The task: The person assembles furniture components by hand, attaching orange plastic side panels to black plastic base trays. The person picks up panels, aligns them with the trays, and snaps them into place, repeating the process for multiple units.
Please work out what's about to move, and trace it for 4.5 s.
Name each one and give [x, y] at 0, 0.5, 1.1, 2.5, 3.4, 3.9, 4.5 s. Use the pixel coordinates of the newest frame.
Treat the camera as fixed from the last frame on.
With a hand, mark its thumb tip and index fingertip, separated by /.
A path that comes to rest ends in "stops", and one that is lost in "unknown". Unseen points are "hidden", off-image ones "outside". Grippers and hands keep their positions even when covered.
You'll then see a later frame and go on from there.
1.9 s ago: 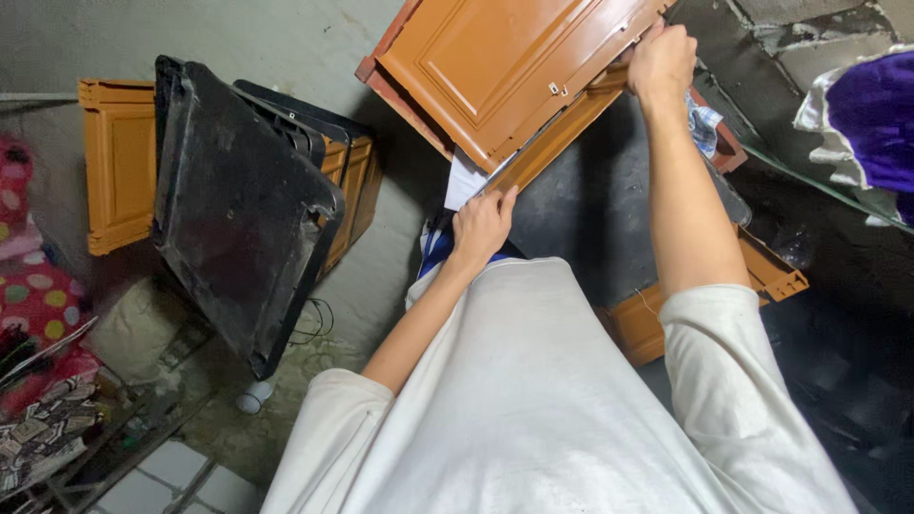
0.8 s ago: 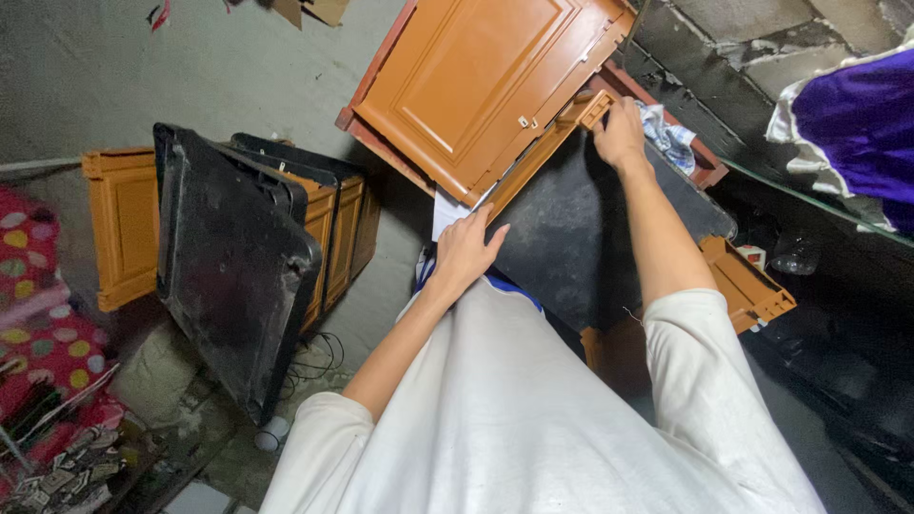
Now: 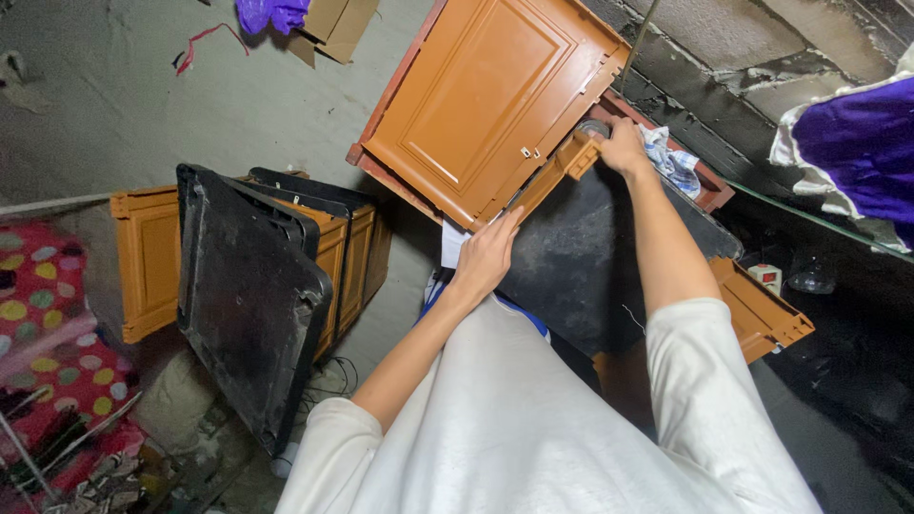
narrow orange plastic side panel: [546, 180] [539, 205] [519, 241] [567, 203] [559, 214] [530, 228] [507, 249]
black plastic base tray: [600, 243] [611, 254] [623, 249] [636, 247] [618, 259] [585, 309] [585, 309]
left hand: [513, 233]/[519, 208] [497, 268]/[506, 239] [544, 175]/[545, 164] [572, 255]/[584, 205] [511, 296]/[494, 238] [470, 305]/[461, 277] [446, 286]/[455, 286]
right hand: [588, 138]/[602, 127] [580, 176]/[604, 131] [576, 177]/[603, 135] [591, 181]/[617, 144] [592, 171]/[612, 144] [574, 205]/[597, 187] [483, 327]/[476, 327]

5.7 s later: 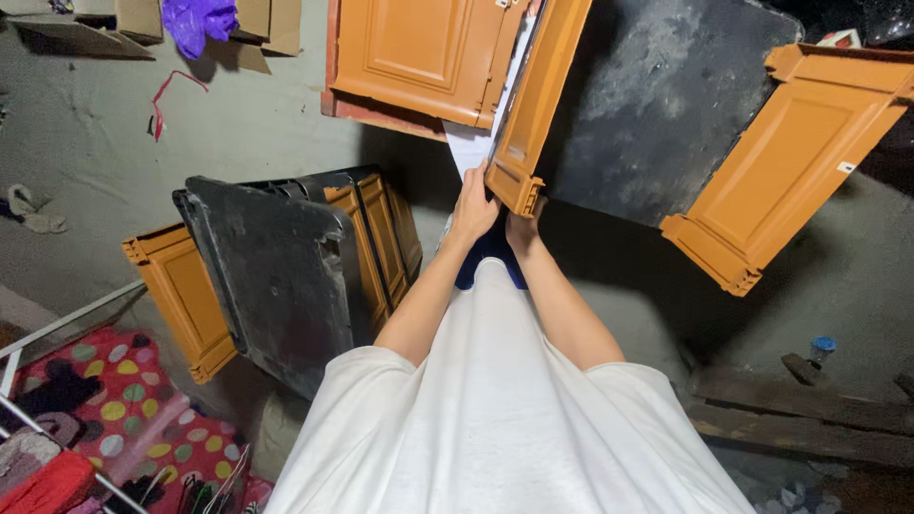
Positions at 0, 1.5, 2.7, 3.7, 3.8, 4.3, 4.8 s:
narrow orange plastic side panel: [540, 89] [517, 73] outside stops
wide orange plastic door panel: [418, 29] [418, 29] [418, 29] [418, 29] [418, 29] [418, 29] outside
left hand: [499, 190]/[482, 157] [494, 189]/[474, 176] [489, 202]/[469, 200] [507, 139]/[502, 142] [490, 109]/[487, 137] [433, 39]/[424, 31] [444, 4]/[423, 19]
right hand: [533, 175]/[525, 161] [500, 167]/[530, 176] [593, 234]/[602, 228] [687, 210]/[683, 201] [682, 182]/[670, 189] outside outside

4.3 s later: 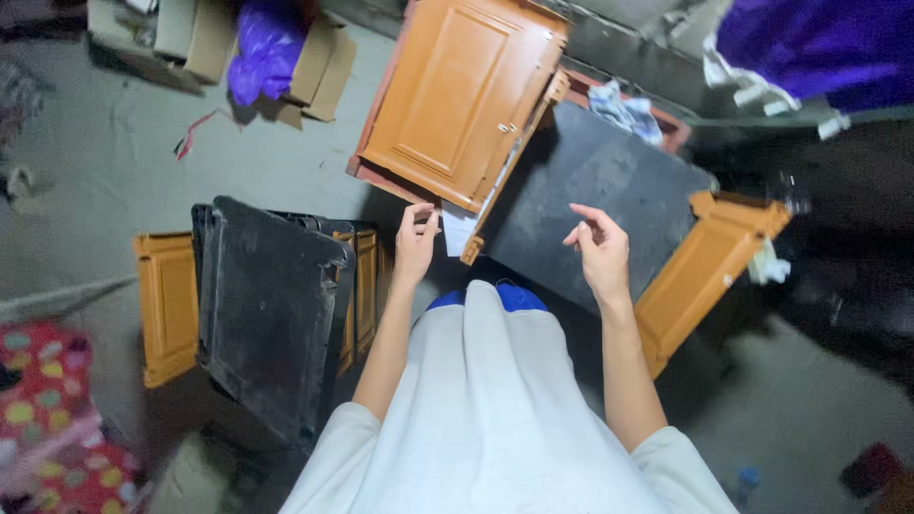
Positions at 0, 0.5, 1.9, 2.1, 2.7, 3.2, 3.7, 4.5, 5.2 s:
wide orange plastic door panel: [457, 94] [465, 77] [427, 84] [414, 79] [512, 165] [652, 287] [719, 386] [753, 416] [682, 384]
left hand: [434, 217]/[430, 208] [452, 175]/[433, 178] [413, 178]/[395, 176] [407, 197]/[400, 185] [434, 278]/[436, 263] [488, 310]/[492, 305] [544, 382]/[574, 357] [550, 335]/[560, 325] [543, 364]/[552, 358]
right hand: [581, 224]/[572, 207] [514, 141]/[544, 100] [546, 173]/[566, 152] [568, 202]/[586, 182] [676, 301]/[670, 271] [821, 434]/[840, 399] [799, 404]/[791, 413] [812, 449]/[766, 423] [847, 402]/[785, 362]

